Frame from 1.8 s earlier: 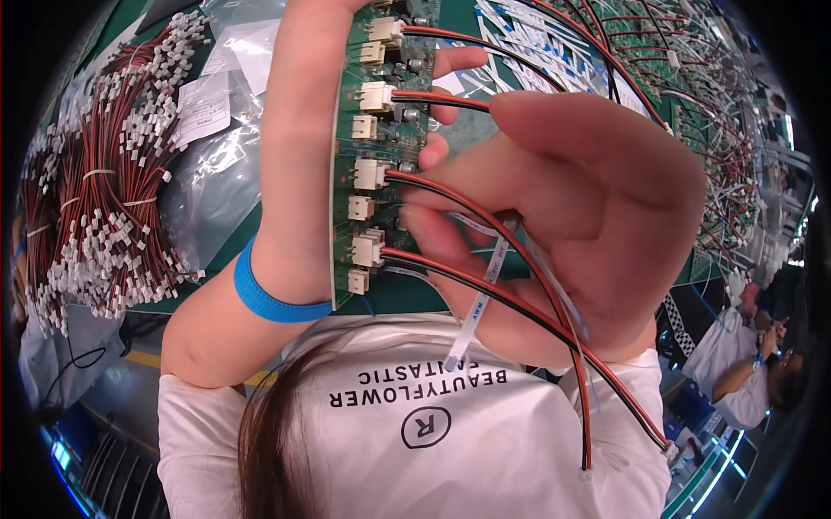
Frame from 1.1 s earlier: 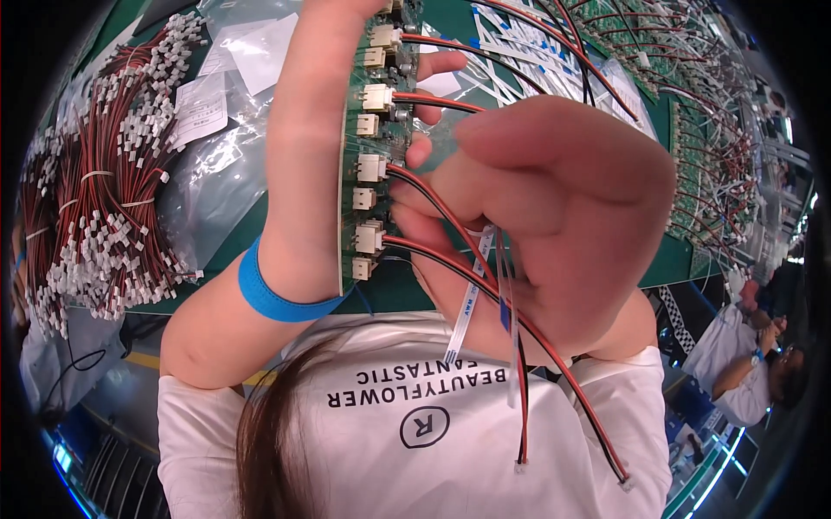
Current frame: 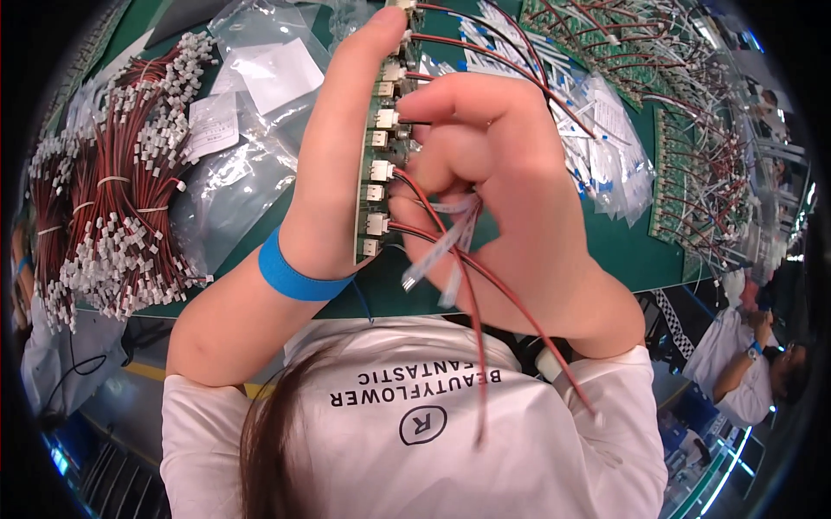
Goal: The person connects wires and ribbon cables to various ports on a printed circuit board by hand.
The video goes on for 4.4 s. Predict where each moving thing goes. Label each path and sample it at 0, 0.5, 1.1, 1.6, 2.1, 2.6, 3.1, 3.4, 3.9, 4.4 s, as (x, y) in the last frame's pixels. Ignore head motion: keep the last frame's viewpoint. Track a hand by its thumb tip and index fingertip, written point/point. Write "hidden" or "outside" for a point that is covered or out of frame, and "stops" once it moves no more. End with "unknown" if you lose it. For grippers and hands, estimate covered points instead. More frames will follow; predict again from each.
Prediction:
green circuit board panel with red-black wires: (386, 123) (271, 59) (337, 57) (392, 78) (394, 86) (389, 78) (390, 81) (391, 85) (381, 82) (402, 84)
white ribbon cable with blue tips: hidden (348, 239) (383, 280) (359, 311) (340, 354) (314, 343) (311, 350) (338, 358) (311, 354) (421, 340)
white ribbon cable with blue tips: (461, 227) (314, 8) (388, 32) (422, 51) (404, 45) (352, 24) (340, 23) (395, 45) (351, 31) (532, 165)
white ribbon cable with blue tips: hidden hidden hidden hidden hidden (578, 76) (539, 69) (550, 69) (552, 81) (529, 140)
left hand: (423, 96)/(416, 26) (191, 16)/outside outside (318, 9)/(471, 8) (328, 15)/(477, 25) (326, 2)/(468, 4) (321, 6)/(464, 8) (295, 12)/(450, 8) (306, 7)/(458, 8) (328, 11)/outside
right hand: (417, 207)/(421, 174) (515, 190)/(498, 126) (588, 136)/(543, 108) (532, 108)/(522, 103) (537, 92)/(547, 81) (582, 71)/(567, 75) (539, 76)/(542, 92) (539, 74)/(543, 85) (528, 83)/(534, 67) (477, 136)/(478, 118)

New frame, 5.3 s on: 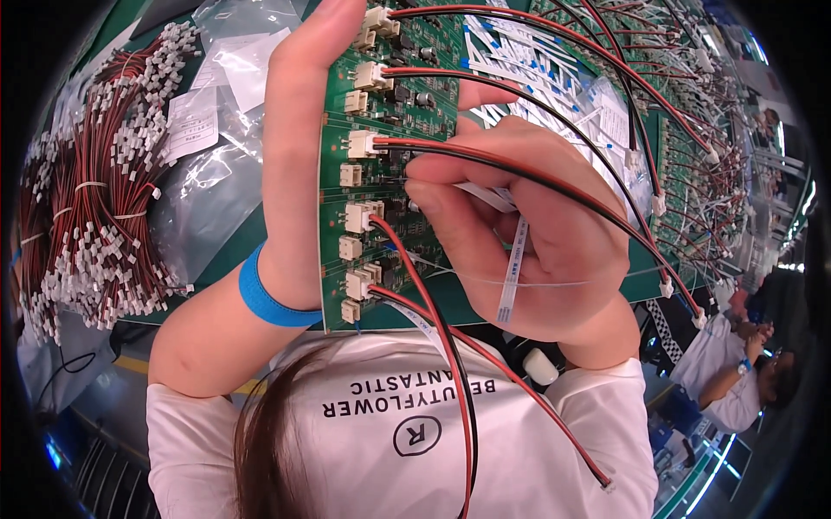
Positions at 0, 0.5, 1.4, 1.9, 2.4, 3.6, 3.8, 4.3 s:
green circuit board panel with red-black wires: (392, 136) (390, 140) (392, 139) (386, 142) (380, 138) (348, 88) (351, 82) (358, 89)
white ribbon cable with blue tips: (435, 337) (441, 335) (458, 334) (454, 317) (469, 315) (471, 323) (511, 295) (487, 313)
white ribbon cable with blue tips: (506, 283) (505, 296) (563, 249) (535, 264) (487, 257) (442, 30) (424, 25) (467, 41)
white ribbon cable with blue tips: (483, 195) (473, 207) (472, 194) (453, 196) (443, 193) hidden hidden (484, 24)
white ribbon cable with blue tips: hidden hidden hidden hidden hidden hidden (511, 100) (497, 116)
left hand: (297, 9)/(508, 23) (291, 6)/(511, 27) (321, 7)/(497, 37) (314, 26)/(470, 48) (348, 67)/(374, 25) (263, 3)/(415, 9) (284, 2)/(426, 14) (298, 2)/(441, 13)
right hand: (420, 184)/(420, 159) (417, 202)/(414, 180) (415, 195)/(413, 166) (405, 193)/(401, 169) (415, 201)/(391, 169) (545, 85)/(552, 97) (520, 101)/(515, 95) (509, 115)/(499, 98)

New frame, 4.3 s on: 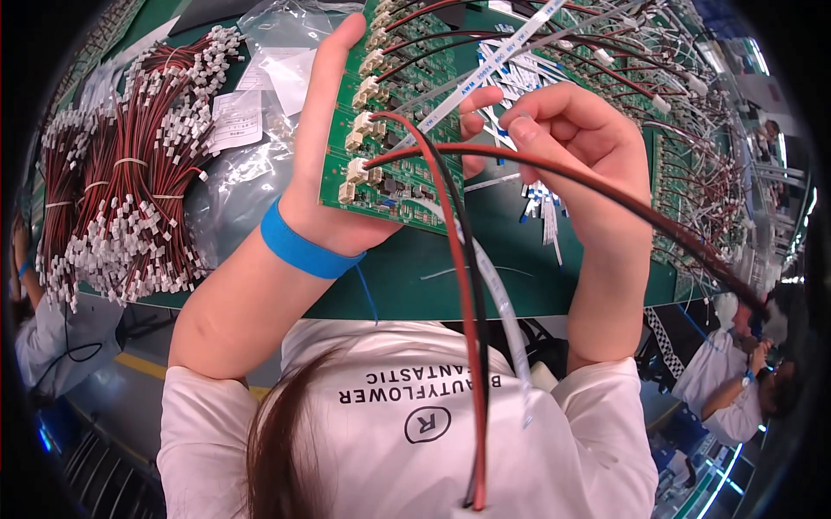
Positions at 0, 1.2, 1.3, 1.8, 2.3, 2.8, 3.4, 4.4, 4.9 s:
green circuit board panel with red-black wires: (400, 104) (434, 133) (430, 134) (444, 145) (466, 146) (463, 146) (452, 146) (438, 141) (370, 96)
white ribbon cable with blue tips: (500, 292) (435, 315) (432, 316) (435, 328) (464, 315) (470, 314) (471, 319) (481, 312) (480, 277)
white ribbon cable with blue tips: (487, 71) (572, 238) (568, 261) (548, 289) (532, 299) (535, 295) hidden (547, 264) (458, 80)
white ribbon cable with blue tips: (500, 58) (574, 188) (570, 191) (582, 231) (584, 246) (584, 245) (574, 231) (550, 221) (501, 124)
white ribbon cable with blue tips: (509, 130) (507, 183) (506, 174) (543, 176) (542, 179) (525, 177) (506, 164) (488, 155) (492, 90)
left hand: (357, 27)/(467, 48) (381, 92)/(374, 30) (384, 94)/(377, 31) (411, 125)/(390, 39) (419, 86)/(499, 48) (438, 121)/(470, 35) (448, 116)/(455, 38) (437, 100)/(456, 56) (305, 32)/(408, 43)
right hand: (518, 129)/(511, 116) (518, 192)/(509, 152) (521, 188)/(512, 156) (493, 175)/(505, 150) (481, 169)/(500, 146) (476, 171)/(491, 148) (466, 147)/(478, 139) (452, 151)/(464, 138) (492, 162)/(515, 87)

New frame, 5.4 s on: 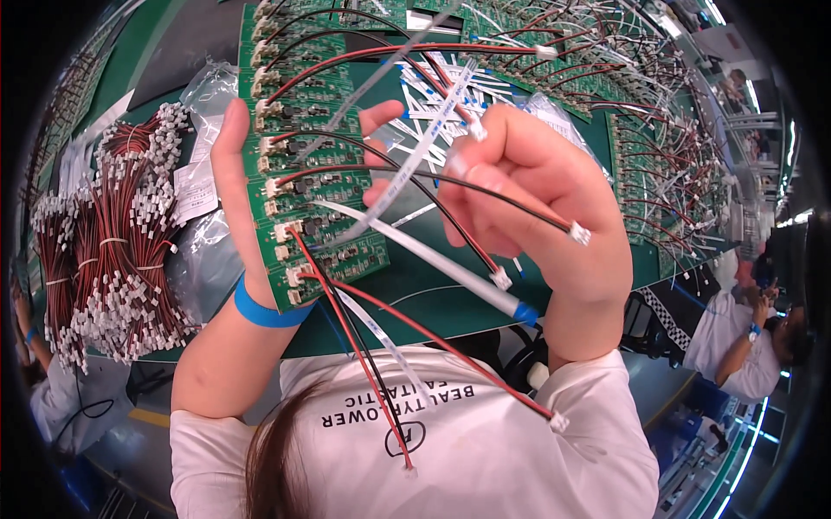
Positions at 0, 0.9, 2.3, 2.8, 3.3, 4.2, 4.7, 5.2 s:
green circuit board panel with red-black wires: (305, 149) (368, 172) (377, 182) (333, 162) (302, 164) (313, 163) (307, 167) (297, 168)
white ribbon cable with blue tips: (390, 348) (397, 344) (413, 357) (405, 315) (414, 221) (426, 309) (415, 337) (362, 196)
white ribbon cable with blue tips: (415, 156) (450, 381) (437, 356) (445, 160) (385, 118) (409, 110) (402, 128) (366, 122)
white ribbon cable with blue tips: (422, 253) (433, 322) (446, 308) hidden hidden hidden hidden hidden
white ribbon cable with blue tips: (383, 67) (509, 240) (489, 224) (404, 112) hidden hidden hidden hidden
white ribbon cable with blue tips: (457, 158) (446, 185) (443, 191) (374, 92) hidden hidden hidden hidden
left hand: (225, 105)/(349, 82) (285, 111)/(414, 141) (354, 111)/(437, 175) (288, 88)/(388, 99) (267, 96)/(335, 86) (279, 110)/(357, 96) (266, 114)/(337, 105) (252, 118)/(332, 111)
right hand: (475, 176)/(460, 183) (403, 189)/(404, 169) (404, 196)/(399, 170) (420, 122)/(459, 60) (342, 265)/(330, 232) (358, 262)/(352, 244) (347, 270)/(343, 264) (343, 229)/(342, 220)

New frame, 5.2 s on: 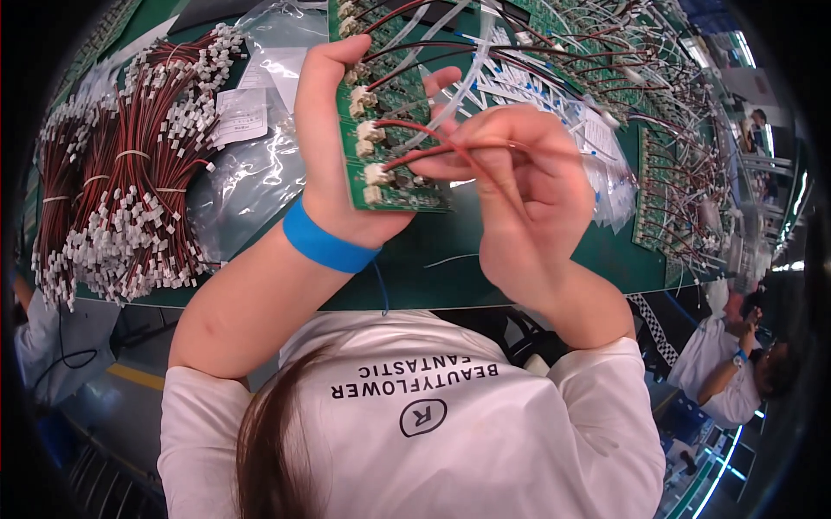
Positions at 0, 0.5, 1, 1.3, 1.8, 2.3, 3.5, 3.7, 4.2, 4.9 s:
green circuit board panel with red-black wires: (387, 101) (434, 57) (416, 44) (439, 58) (453, 76) (467, 70) (401, 91) (400, 102) (394, 108) (389, 123)
white ribbon cable with blue tips: (474, 136) (574, 72) (499, 99) (499, 74) hidden hidden (503, 194) (493, 198) (475, 196) (457, 210)
white ribbon cable with blue tips: (470, 75) (248, 224) (221, 255) (317, 308) (497, 311) (539, 296) (497, 73) (507, 90) (497, 97) (505, 117)
white ribbon cable with blue tips: hidden (345, 132) (256, 236) (391, 254) (501, 256) (542, 247) (456, 81) (457, 84) (459, 92) hidden
white ribbon cable with blue tips: hidden hidden hidden (442, 23) (556, 159) (549, 146) hidden hidden hidden hidden
white ribbon cable with blue tips: hidden hidden outside outside (558, 36) (556, 35) hidden hidden hidden hidden
left hand: (358, 39)/(432, 58) outside/(513, 25) outside/(506, 24) (359, 2)/(493, 39) (409, 71)/(485, 75) (402, 61)/(510, 66) (352, 10)/(450, 23) (346, 18)/(463, 35) (371, 23)/(474, 26) (311, 53)/(392, 36)
right hand: (445, 164)/(447, 155) (558, 118)/(566, 178) (510, 147)/(527, 195) (530, 96)/(572, 68) (497, 100)/(515, 82) (488, 93)/(502, 74) (463, 202)/(472, 174) (458, 209)/(462, 186) (438, 204)/(445, 189) (424, 209)/(420, 199)

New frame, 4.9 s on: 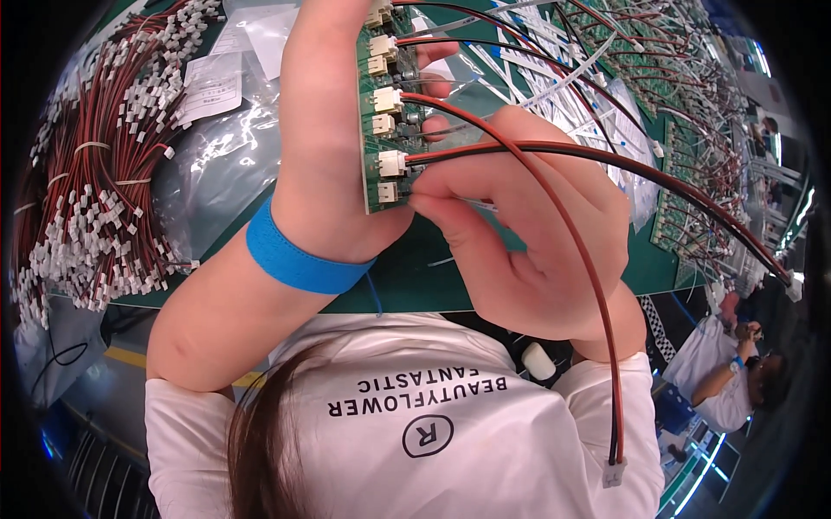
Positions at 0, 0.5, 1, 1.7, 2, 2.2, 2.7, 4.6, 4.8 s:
green circuit board panel with red-black wires: (392, 84) (382, 20) (371, 26) (423, 58) (432, 63) (442, 64) (444, 44) (457, 79) (481, 95)
white ribbon cable with blue tips: (480, 205) (531, 115) (499, 215) (538, 252) (545, 259) (546, 248) (526, 267) hidden hidden
white ribbon cable with blue tips: (552, 88) (496, 58) (456, 282) (480, 339) (417, 391) (440, 392) (469, 334) (471, 403) (488, 399)
white ribbon cable with blue tips: hidden hidden (464, 250) (494, 295) (469, 354) (483, 353) (500, 309) (518, 355) (518, 389)
white ribbon cable with blue tips: hidden hidden (521, 105) (531, 90) (543, 49) (563, 85) (569, 72) (590, 204) (609, 272)
white ribbon cable with blue tips: hidden outside outside outside outside outside outside (566, 118) (576, 162)
white ribbon cable with blue tips: hidden hidden (509, 59) (580, 79) (596, 55) (577, 68) (560, 64) (652, 119) (611, 125)
left hand: outside outside outside outside/(502, 4) outside outside/(511, 0) outside/(528, 15) outside/(486, 5) (395, 27)/(434, 4)
right hand: (435, 199)/(432, 188) (432, 206)/(427, 163) (515, 70)/(519, 54) (587, 97)/(586, 84) (606, 66)/(593, 75) (585, 53)/(581, 59) (573, 64)/(579, 58) (642, 103)/(634, 104) (587, 116)/(588, 108)

